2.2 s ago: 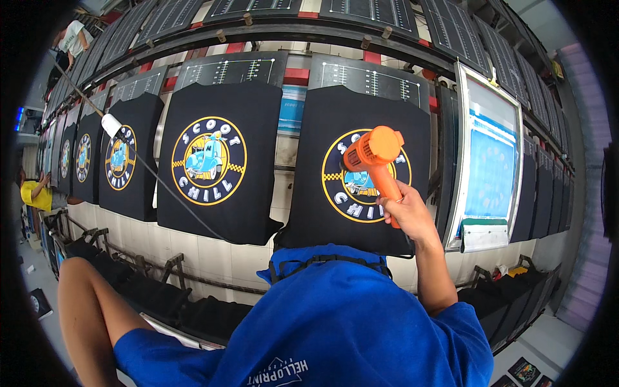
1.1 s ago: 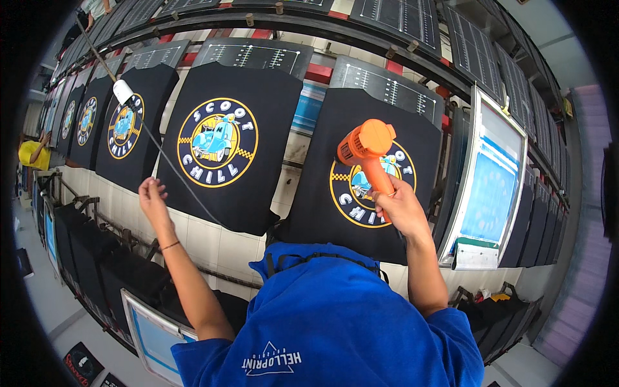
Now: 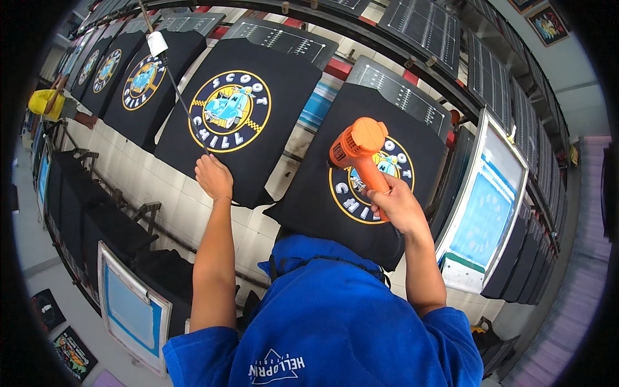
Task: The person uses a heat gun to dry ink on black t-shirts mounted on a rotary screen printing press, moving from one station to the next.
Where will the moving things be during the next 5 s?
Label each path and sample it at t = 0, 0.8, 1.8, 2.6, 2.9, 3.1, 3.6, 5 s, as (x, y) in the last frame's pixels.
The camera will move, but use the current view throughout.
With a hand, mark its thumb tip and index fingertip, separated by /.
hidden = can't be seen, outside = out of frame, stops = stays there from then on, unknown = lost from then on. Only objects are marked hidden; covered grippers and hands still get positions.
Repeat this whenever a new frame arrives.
orange heat gun: (361, 147) (386, 164) (366, 162) (357, 163) (353, 174) (358, 180) (361, 191) (383, 189)
right hand: (366, 193)/(363, 184) (388, 207)/(385, 198) (371, 208)/(369, 198) (362, 212)/(359, 202) (362, 221)/(359, 207) (367, 228)/(362, 215) (367, 237)/(365, 223) (386, 231)/(385, 221)

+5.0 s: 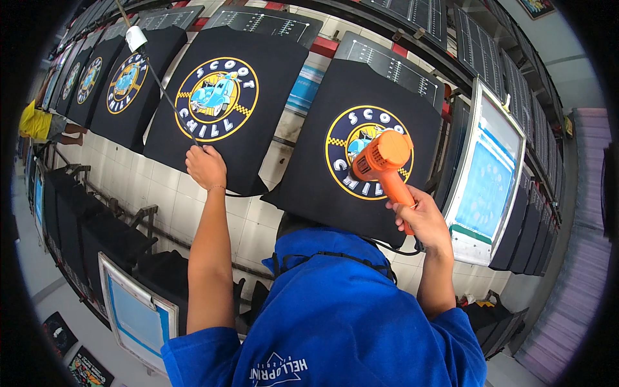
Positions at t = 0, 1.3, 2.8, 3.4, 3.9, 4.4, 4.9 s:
orange heat gun: (384, 160) (382, 166) (372, 181) (384, 188) (383, 167) (381, 171) (392, 185)
black power cord with white plug: (179, 116) (179, 115) (194, 122) (191, 124) stops
left hand: (205, 146)/(201, 152) (204, 145)/(201, 152) (224, 157)/(223, 163) (221, 156)/(219, 162) stops
right hand: (392, 203)/(389, 193) (383, 214)/(381, 204) (381, 226)/(377, 216) (396, 235)/(390, 213) (390, 213)/(386, 199) (390, 217)/(386, 204) (402, 230)/(397, 210)

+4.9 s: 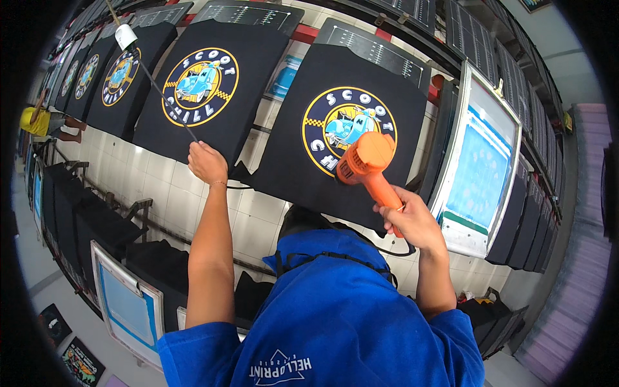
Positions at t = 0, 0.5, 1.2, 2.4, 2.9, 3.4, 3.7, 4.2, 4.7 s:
orange heat gun: (368, 162) (371, 171) (378, 162) (396, 149) (400, 155) (405, 160) (406, 156) (404, 147) (409, 142)
right hand: (378, 208)/(374, 189) (381, 221)/(376, 197) (388, 209)/(384, 191) (398, 198)/(395, 187) (402, 203)/(399, 190) (409, 206)/(404, 194) (409, 201)/(405, 189) (407, 194)/(403, 182) (411, 188)/(407, 177)

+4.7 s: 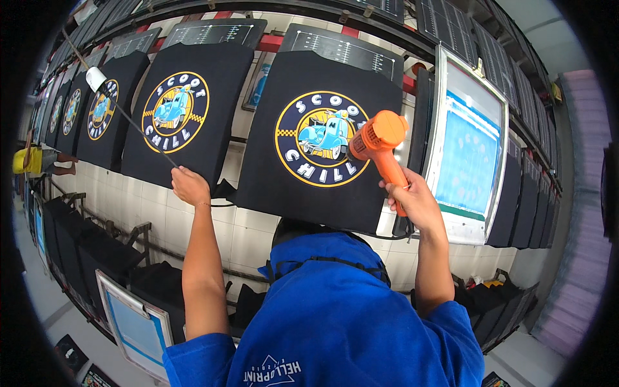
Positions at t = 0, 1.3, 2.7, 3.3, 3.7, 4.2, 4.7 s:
orange heat gun: (380, 139) (343, 147) (396, 150) (405, 158) (410, 137) (397, 132) (394, 126)
right hand: (388, 188)/(384, 175) (347, 197)/(344, 181) (383, 188)/(385, 180) (391, 198)/(392, 191) (402, 178)/(400, 170) (399, 175)/(394, 164) (392, 168)/(390, 158)

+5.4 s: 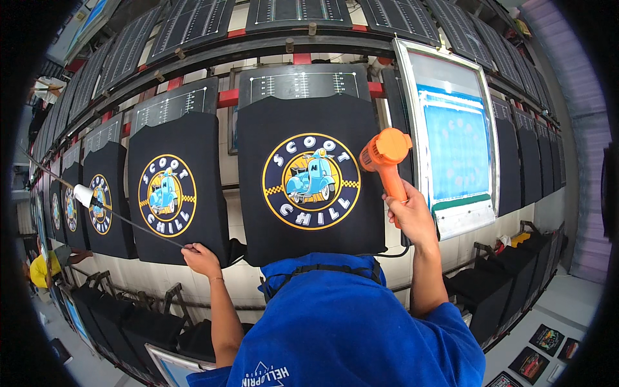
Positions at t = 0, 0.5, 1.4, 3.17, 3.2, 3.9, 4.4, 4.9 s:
orange heat gun: (386, 155) (389, 157) (372, 146) (365, 130) (364, 131) (351, 133) (349, 124) (348, 121)
right hand: (388, 198)/(386, 184) (390, 202)/(387, 187) (379, 189)/(375, 175) (371, 173)/(367, 160) (371, 175)/(367, 162) (368, 172)/(361, 159) (360, 164)/(356, 152) (355, 164)/(352, 153)

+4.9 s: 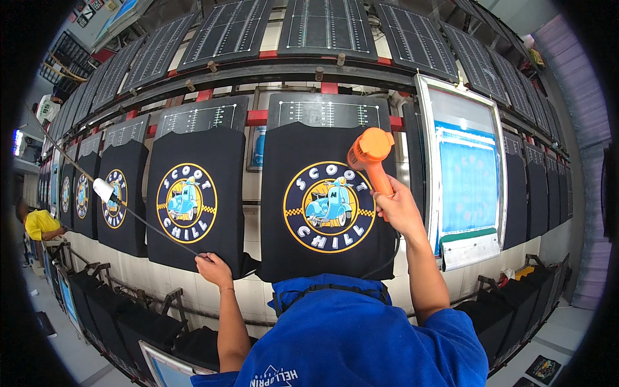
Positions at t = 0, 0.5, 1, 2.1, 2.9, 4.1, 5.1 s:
orange heat gun: (371, 154) (367, 152) (354, 155) (309, 167) (333, 165) (335, 217) (381, 197)
right hand: (374, 194)/(372, 184) (371, 192)/(368, 182) (366, 194)/(361, 181) (331, 203)/(326, 193) (341, 204)/(340, 195) (346, 261)/(344, 246) (380, 239)/(380, 223)

